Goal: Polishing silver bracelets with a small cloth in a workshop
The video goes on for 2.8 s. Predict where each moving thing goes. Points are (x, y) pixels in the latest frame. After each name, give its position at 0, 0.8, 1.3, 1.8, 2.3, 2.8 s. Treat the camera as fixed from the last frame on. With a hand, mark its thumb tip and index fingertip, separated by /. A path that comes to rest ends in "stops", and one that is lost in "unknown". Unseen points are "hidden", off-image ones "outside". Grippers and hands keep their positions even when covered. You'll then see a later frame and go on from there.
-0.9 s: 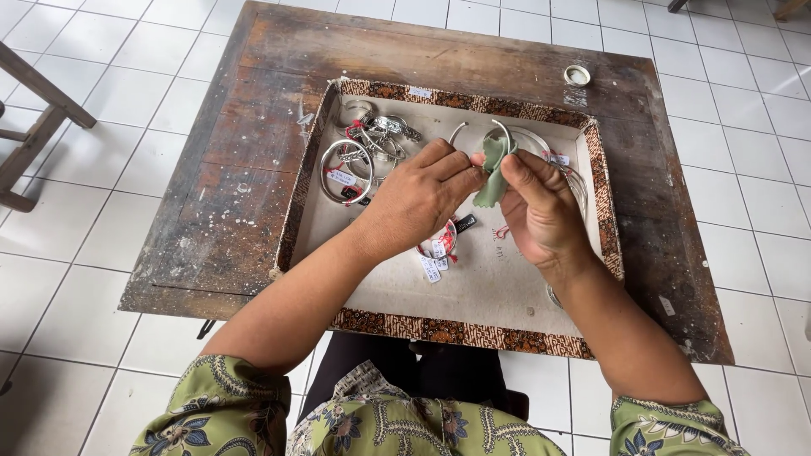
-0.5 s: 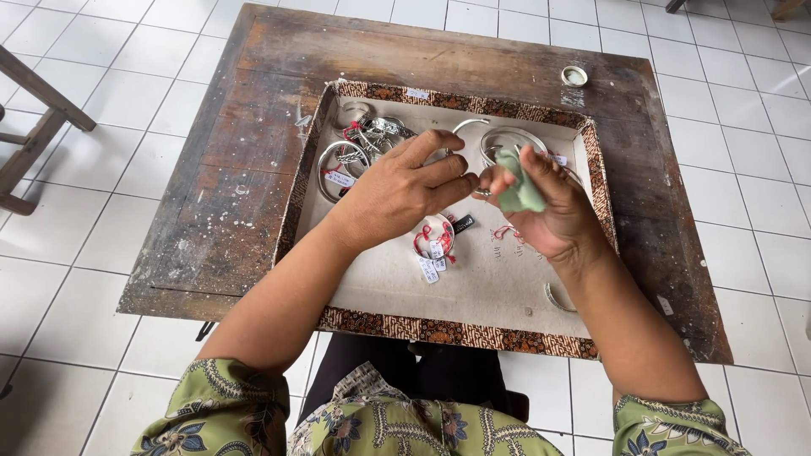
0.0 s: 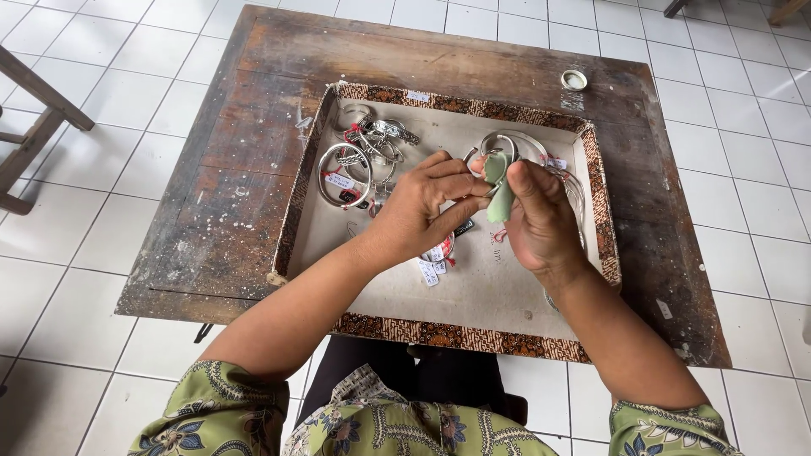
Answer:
silver cuff bracelet: (492, 155) (485, 152) (494, 164) (471, 182) (493, 194) (495, 186)
small green polishing cloth: (498, 185) (485, 181) (531, 145) (480, 158) (483, 157) (489, 152)
left hand: (493, 204)/(497, 200) (479, 194)/(487, 190) (487, 195)/(494, 192) (475, 181)/(487, 192) (497, 218)/(500, 226) (487, 207)/(495, 226)
right hand: (516, 166)/(488, 176) (502, 168)/(475, 167) (560, 128)/(530, 130) (507, 175)/(480, 138) (506, 174)/(491, 154) (520, 158)/(503, 145)

